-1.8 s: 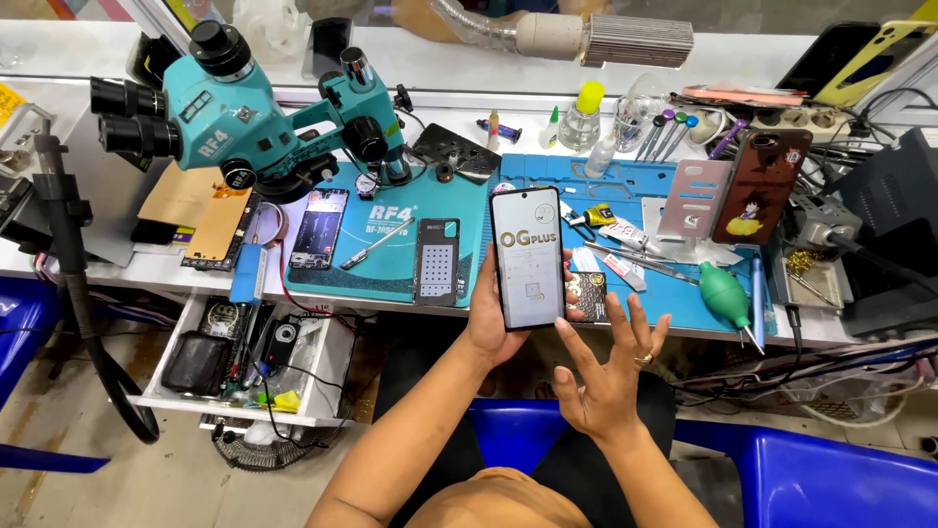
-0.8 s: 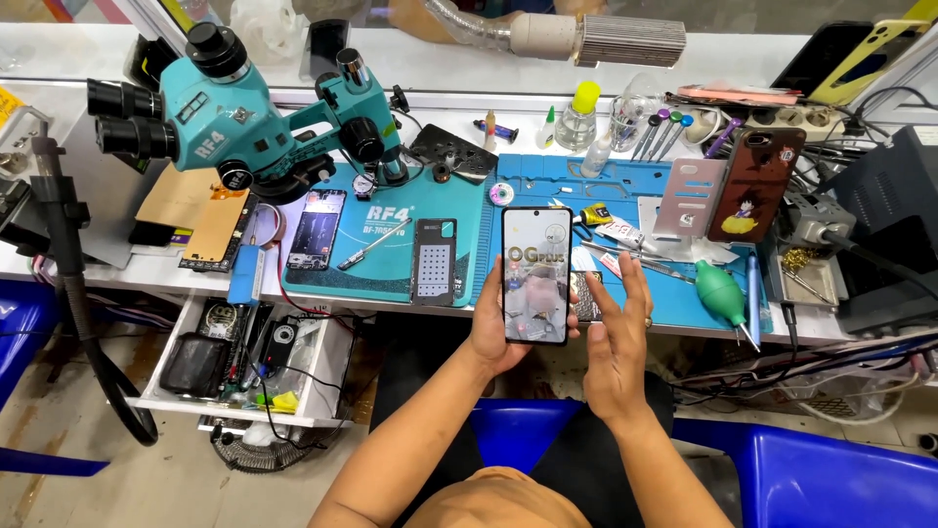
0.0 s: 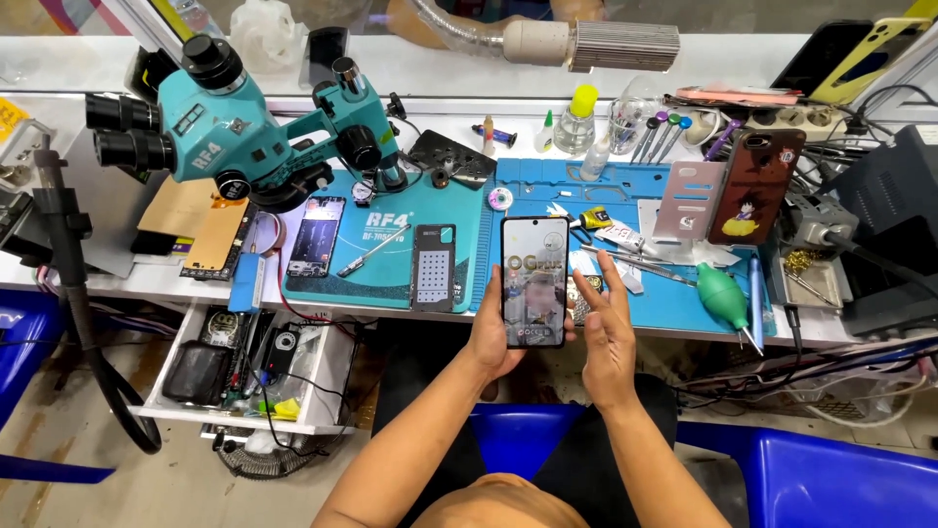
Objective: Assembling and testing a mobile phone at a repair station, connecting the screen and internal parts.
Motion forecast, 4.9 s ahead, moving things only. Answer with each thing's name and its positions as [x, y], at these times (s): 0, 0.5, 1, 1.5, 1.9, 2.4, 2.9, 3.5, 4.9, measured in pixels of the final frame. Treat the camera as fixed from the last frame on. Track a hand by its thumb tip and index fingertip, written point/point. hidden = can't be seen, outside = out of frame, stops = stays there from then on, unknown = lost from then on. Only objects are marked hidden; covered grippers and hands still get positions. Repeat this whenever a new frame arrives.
left hand: [488, 263]/[559, 281] [498, 262]/[565, 282] [502, 263]/[565, 285] [495, 260]/[558, 277] [500, 260]/[561, 272] [488, 251]/[556, 256] [495, 258]/[564, 266] [487, 258]/[554, 259] [488, 260]/[567, 266]
right hand: [592, 314]/[573, 272] [587, 315]/[572, 275] [592, 316]/[575, 273] [587, 333]/[582, 282] [539, 370]/[528, 327] [574, 322]/[588, 289] [563, 315]/[573, 302] [556, 315]/[561, 305] [532, 355]/[551, 299]

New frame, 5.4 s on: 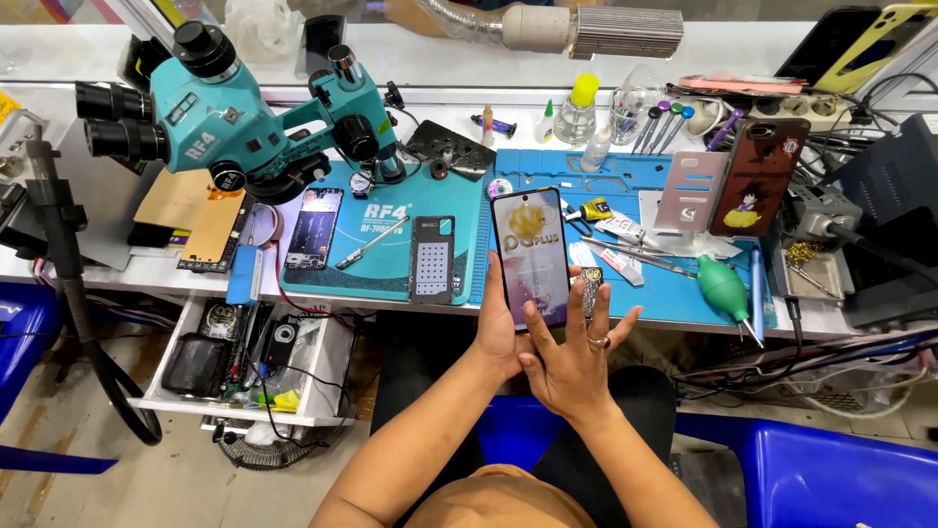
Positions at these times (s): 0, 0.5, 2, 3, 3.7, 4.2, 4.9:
smartphone with OG Plus screen film: [531, 258] [517, 252] [531, 231] stops
left hand: [482, 242]/[571, 252] [477, 246]/[550, 245] [497, 215]/[551, 228] [502, 215]/[551, 229] [499, 216]/[548, 229] stops
right hand: [521, 352]/[523, 301] [540, 373]/[528, 340] [561, 254]/[558, 225] [558, 264]/[559, 231] stops

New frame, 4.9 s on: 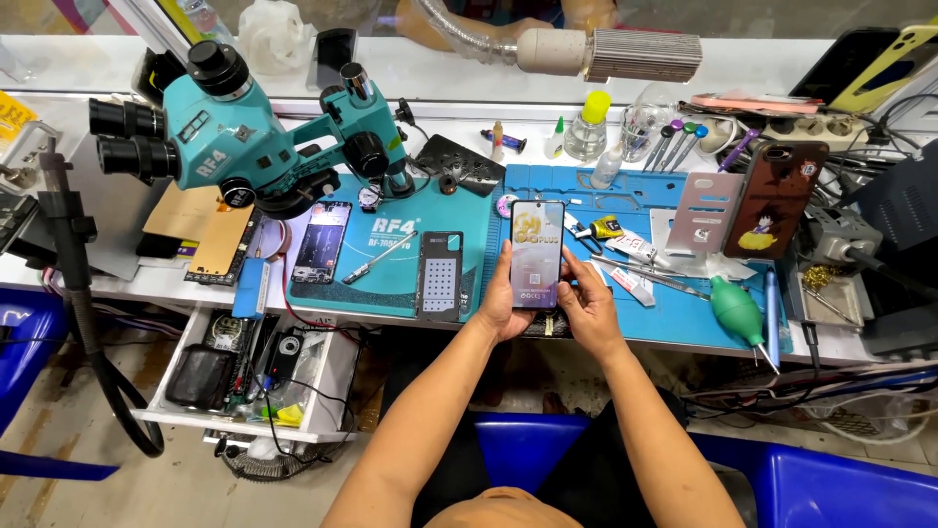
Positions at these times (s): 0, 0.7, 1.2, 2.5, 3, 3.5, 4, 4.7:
smartphone with OG Plus screen film: [536, 254] [538, 256] [543, 257] [554, 259] [505, 241] [485, 264] [523, 263] [529, 276]
left hand: [506, 238]/[550, 250] [506, 238]/[561, 259] [487, 329]/[506, 294] [451, 259]/[469, 207] [471, 232]/[528, 229] [477, 248]/[492, 248] [547, 280]/[515, 253] [536, 281]/[522, 256]
right hand: [561, 285]/[567, 251] [587, 260]/[584, 247] [576, 279]/[569, 270] unknown

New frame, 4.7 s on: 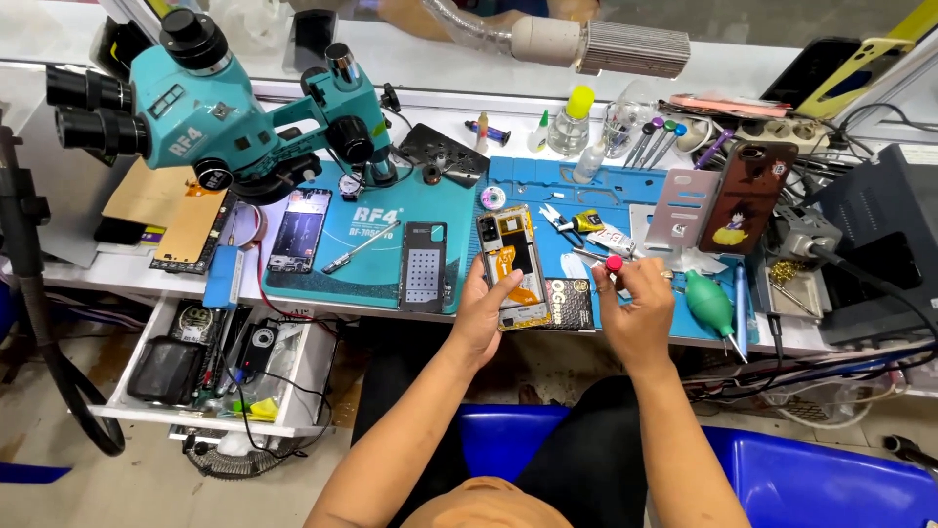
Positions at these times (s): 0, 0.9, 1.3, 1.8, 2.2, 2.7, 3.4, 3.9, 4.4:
smartphone with OG Plus screen film: [513, 267] [516, 281] [518, 286] [519, 289] [520, 292] [506, 287] [513, 286] [523, 289] [483, 267]
left hand: [521, 272]/[506, 247] [492, 260]/[542, 273] [510, 264]/[547, 265] [515, 280]/[536, 252] [504, 280]/[545, 282] [516, 272]/[509, 273] [529, 270]/[513, 276] [545, 276]/[524, 280] [493, 247]/[480, 242]
right hand: [602, 261]/[599, 270] [526, 285]/[530, 267] [516, 290]/[530, 269] [517, 295]/[537, 270] [522, 294]/[539, 273] [540, 291]/[545, 291] [547, 290]/[546, 282] [557, 289]/[555, 287] [661, 313]/[661, 317]

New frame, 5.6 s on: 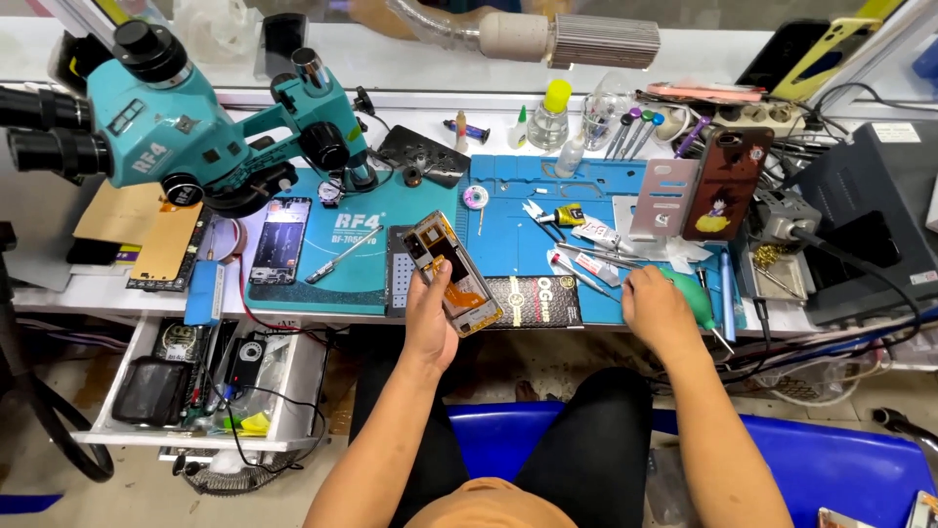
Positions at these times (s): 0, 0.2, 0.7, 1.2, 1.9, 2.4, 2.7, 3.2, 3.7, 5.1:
smartphone with OG Plus screen film: [453, 273] [437, 276] [443, 297] [485, 290] [473, 294] [483, 264] [487, 261] [477, 261] [481, 259] [490, 259]
black patterned OG Plus card: [533, 301] [533, 301] [533, 301] [533, 300] [557, 301] stops
left hand: [445, 261]/[442, 248] [430, 265]/[428, 252] [436, 288]/[432, 270] [478, 280]/[474, 263] [419, 270]/[504, 262] [445, 247]/[501, 229] [446, 252]/[500, 226] [431, 258]/[508, 254] [445, 265]/[486, 224] [474, 260]/[493, 222]
right hand: [626, 287]/[630, 285] [584, 253]/[591, 253] [530, 211]/[532, 208] [539, 327]/[537, 308] [512, 343]/[508, 331] outside [501, 428]/[464, 393] [501, 312]/[503, 289] [505, 311]/[504, 289] [522, 292]/[521, 290]

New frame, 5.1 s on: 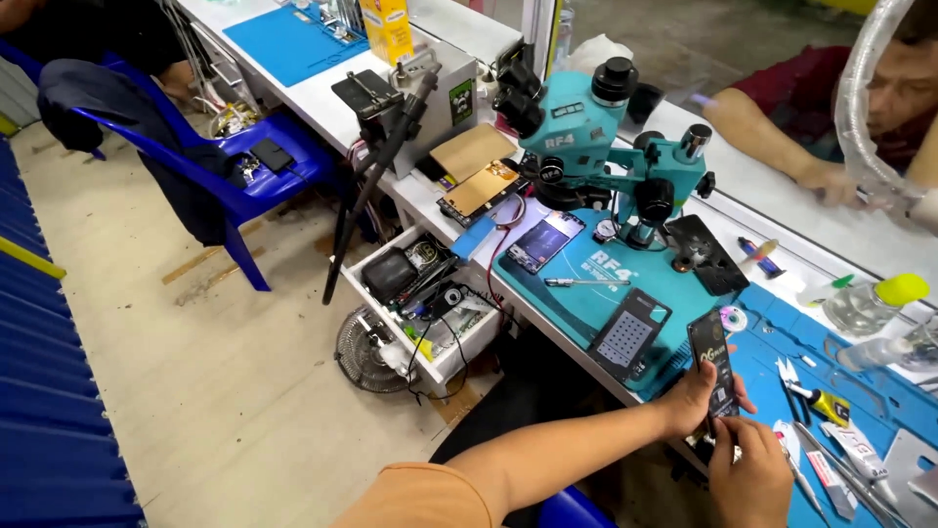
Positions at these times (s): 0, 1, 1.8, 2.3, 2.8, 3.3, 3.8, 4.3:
smartphone with OG Plus screen film: [712, 374] [712, 366] [716, 369] [719, 381] [723, 384] [727, 384] [729, 384] [719, 377]
left hand: [704, 363]/[735, 347] [716, 348]/[747, 356] [719, 350]/[758, 361] [707, 352]/[753, 374] [706, 348]/[763, 379] [707, 350]/[763, 381] [707, 350]/[765, 380] [675, 336]/[770, 383]
right hand: [722, 427]/[723, 425] outside outside [721, 447]/[729, 439] [720, 443]/[725, 440] [719, 441]/[722, 435] [721, 445]/[720, 442] [701, 472]/[696, 471]

